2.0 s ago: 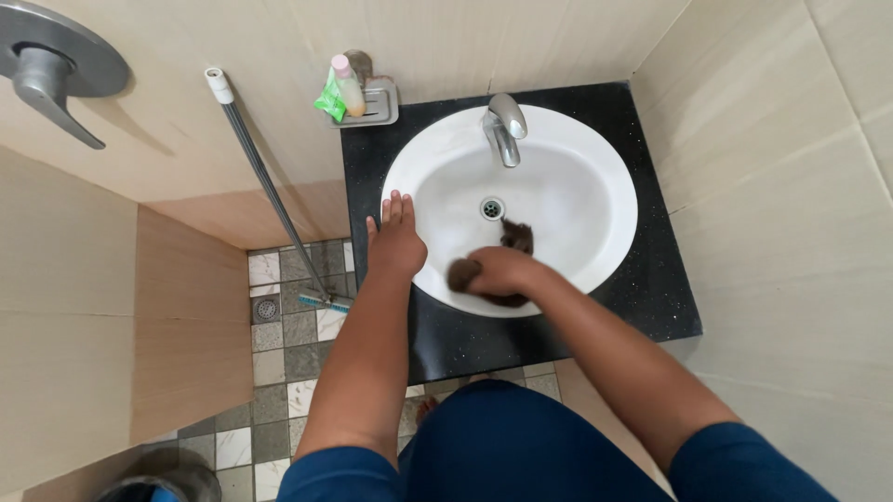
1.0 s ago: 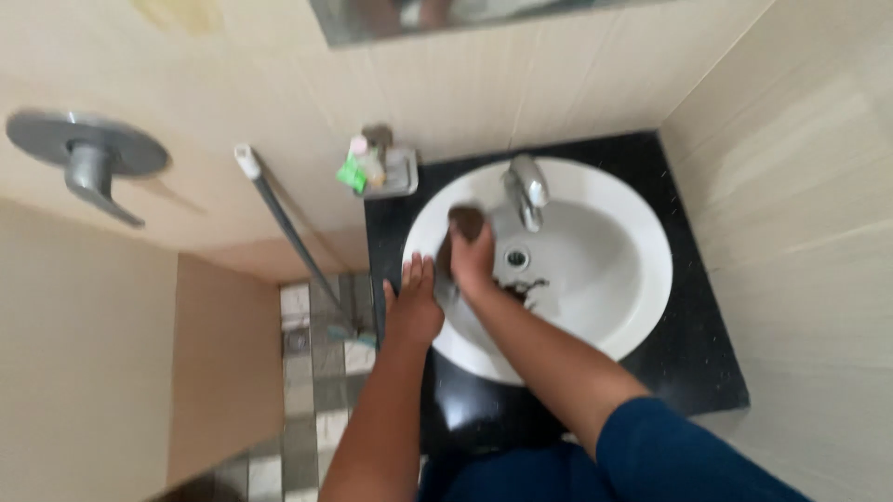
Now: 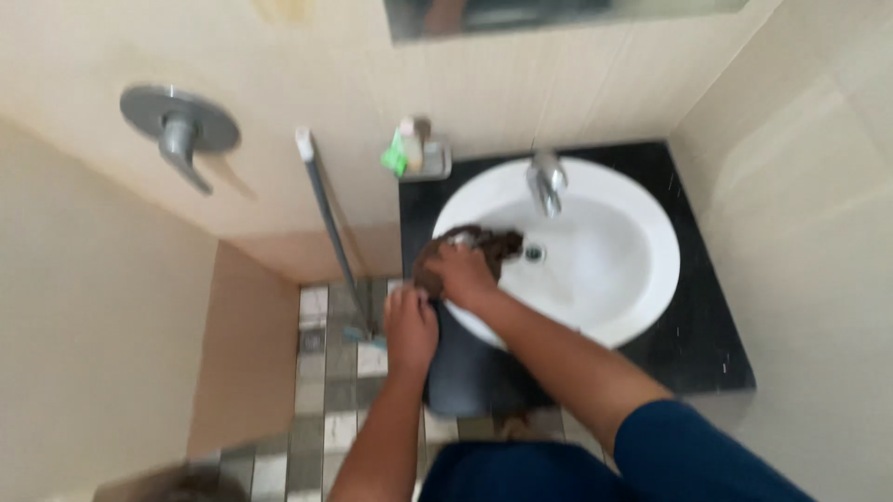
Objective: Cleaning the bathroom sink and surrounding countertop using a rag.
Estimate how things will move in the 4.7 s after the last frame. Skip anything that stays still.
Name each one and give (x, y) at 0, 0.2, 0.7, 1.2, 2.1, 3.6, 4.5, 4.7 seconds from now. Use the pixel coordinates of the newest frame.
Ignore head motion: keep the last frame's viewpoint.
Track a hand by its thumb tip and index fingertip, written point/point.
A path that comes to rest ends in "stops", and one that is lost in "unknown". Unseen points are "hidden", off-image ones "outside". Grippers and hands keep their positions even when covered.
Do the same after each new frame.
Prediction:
brown rag: (465, 251) (470, 279) (600, 327) (658, 306) (604, 327) (649, 279) (645, 315) (639, 278)
left hand: (423, 305)/(423, 303) (426, 309)/(426, 299) (509, 343)/(505, 315) (526, 343)/(498, 313) (549, 337)/(538, 315) (551, 327)/(538, 295) (570, 324)/(562, 293) (570, 326)/(565, 294)
right hand: (443, 295)/(428, 267) (464, 314)/(448, 281) (619, 356)/(599, 335) (656, 357)/(661, 324) (576, 378)/(566, 345) (638, 325)/(646, 294) (635, 370)/(639, 331) (637, 316)/(644, 281)

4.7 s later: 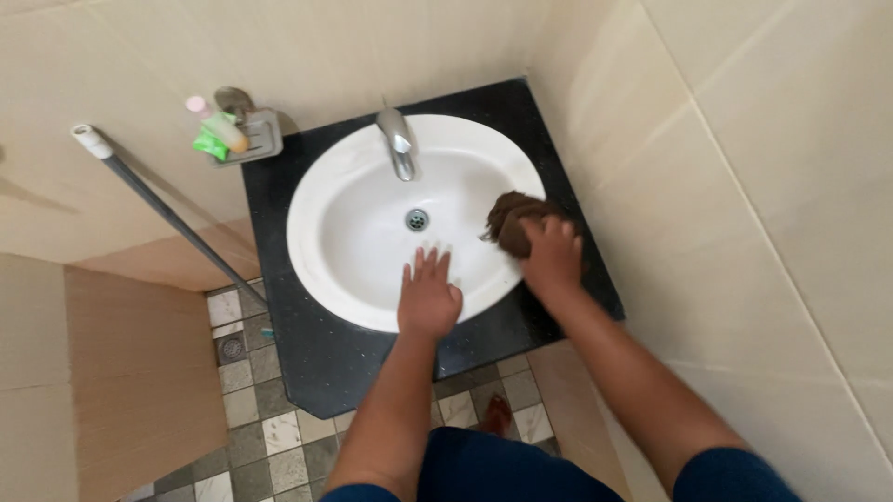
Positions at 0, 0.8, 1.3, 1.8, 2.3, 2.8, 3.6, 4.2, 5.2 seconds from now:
brown rag: (519, 223) (436, 121) (499, 153) (525, 234) (515, 308) (539, 280) (546, 285) (527, 283) (552, 263)
left hand: (453, 288)/(447, 256) (446, 286)/(444, 256) (447, 286)/(446, 258) (451, 285)/(449, 257) (453, 309)/(452, 284) (463, 330)/(460, 300) (447, 331)/(453, 304) (447, 329)/(453, 300) (451, 335)/(454, 308)
right hand: (524, 261)/(524, 225) (428, 157)/(420, 133) (496, 198)/(488, 185) (509, 303)/(503, 266) (520, 351)/(501, 341) (562, 326)/(560, 254) (549, 279)/(564, 273) (554, 319)/(548, 278) (522, 288)/(532, 262)

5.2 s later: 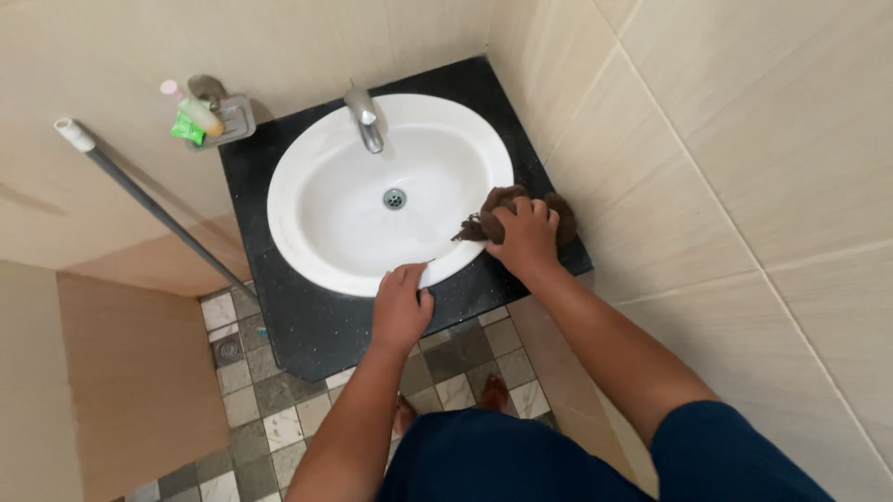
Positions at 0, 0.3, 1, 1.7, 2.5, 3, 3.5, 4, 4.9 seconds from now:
brown rag: (516, 215) (488, 270) (506, 252) (468, 273) (482, 276) (518, 262) (524, 224) (491, 264) (521, 259)
left hand: (424, 290)/(426, 265) (425, 288)/(428, 267) (455, 296)/(455, 287) (421, 314)/(416, 287) (372, 336)/(365, 306) (419, 313)/(409, 276) (440, 294)/(426, 260) (447, 292)/(434, 258) (459, 295)/(434, 257)
right hand: (490, 242)/(498, 216) (474, 321)/(467, 293) (524, 279)/(506, 236) (466, 313)/(456, 280) (483, 315)/(476, 279) (513, 303)/(512, 265) (518, 252)/(522, 221) (495, 302)/(487, 265) (524, 296)/(519, 262)

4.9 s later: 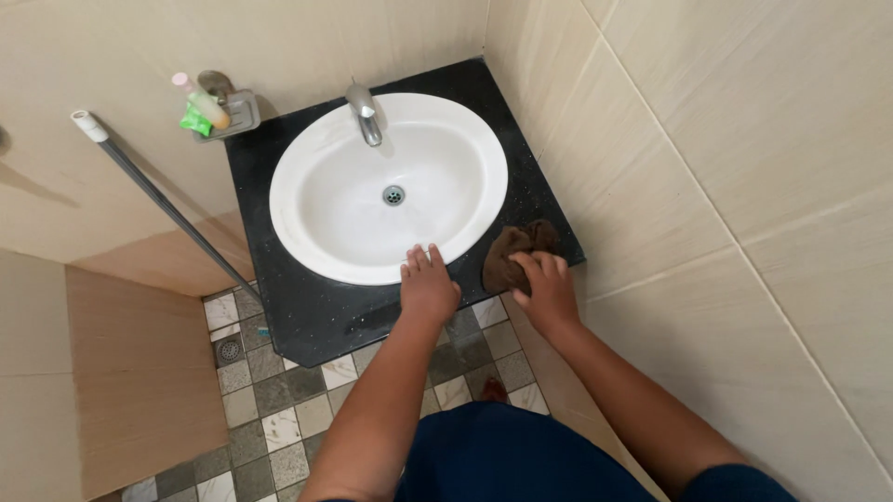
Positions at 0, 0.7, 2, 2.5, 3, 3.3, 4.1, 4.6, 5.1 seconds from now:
brown rag: (515, 252) (513, 183) (527, 216) (454, 280) (352, 298) (495, 254) (462, 269) (378, 301) (519, 220)
left hand: (454, 287)/(429, 250) (456, 277)/(441, 242) (451, 297)/(443, 258) (390, 322)/(381, 288) (312, 358)/(302, 320) (355, 341)/(351, 302) (380, 321)/(368, 286) (325, 370)/(303, 343) (361, 338)/(344, 308)
right hand: (518, 288)/(514, 255) (506, 210)/(512, 180) (515, 246)/(527, 209) (453, 321)/(454, 279) (356, 340)/(349, 300) (488, 291)/(497, 254) (450, 321)/(440, 281) (365, 345)/(346, 308) (512, 252)/(522, 218)

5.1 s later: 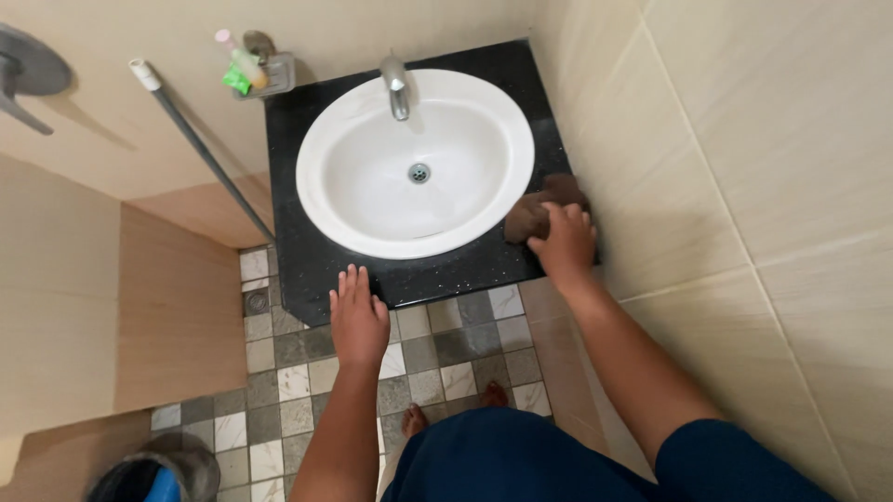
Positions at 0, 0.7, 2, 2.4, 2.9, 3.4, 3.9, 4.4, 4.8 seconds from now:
brown rag: (543, 209) (543, 218) (435, 262) (554, 221) (484, 257) (545, 229) (445, 265) (577, 209) (507, 239)
left hand: (375, 301)/(363, 270) (379, 300)/(370, 268) (381, 301)/(375, 265) (383, 293)/(376, 258) (382, 296)/(377, 263) (379, 296)/(371, 264) (381, 301)/(374, 268) (377, 295)/(371, 264) (325, 300)/(317, 272)
right hand: (532, 241)/(546, 208) (520, 256)/(535, 220) (411, 303)/(409, 263) (547, 246)/(563, 215) (461, 293)/(461, 252) (537, 259)/(549, 224) (413, 308)/(413, 267) (574, 237)/(589, 206) (473, 272)/(478, 234)

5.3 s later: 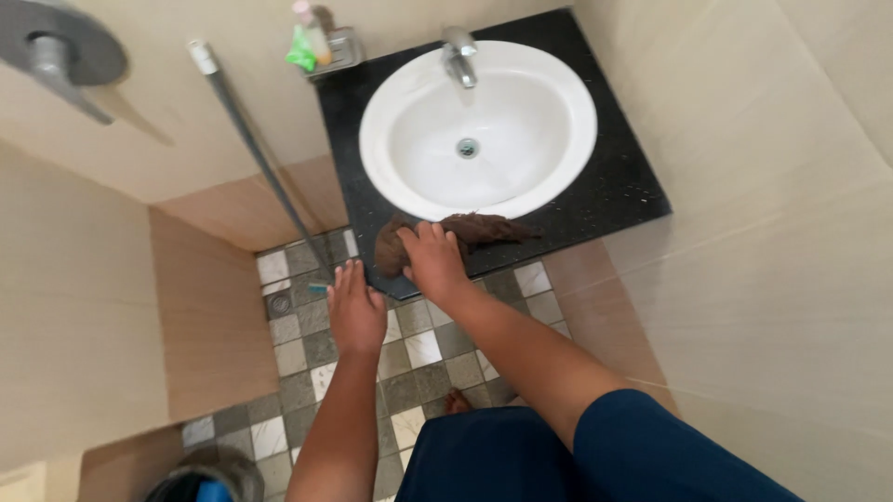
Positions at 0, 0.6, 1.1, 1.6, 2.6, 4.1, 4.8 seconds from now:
brown rag: (440, 236) (636, 207) (575, 188) (577, 97) (545, 49) (535, 197) (581, 83)
left hand: (369, 291)/(359, 263) (407, 280)/(400, 246) (415, 247)/(409, 217) (412, 197)/(385, 176) (408, 201)/(379, 176) (433, 237)/(429, 212) (442, 199)/(433, 174)
right hand: (408, 272)/(402, 231) (616, 226)/(645, 196) (555, 202)/(571, 165) (554, 104)/(566, 73) (532, 68)/(538, 38) (507, 230)/(509, 193) (544, 88)/(556, 58)

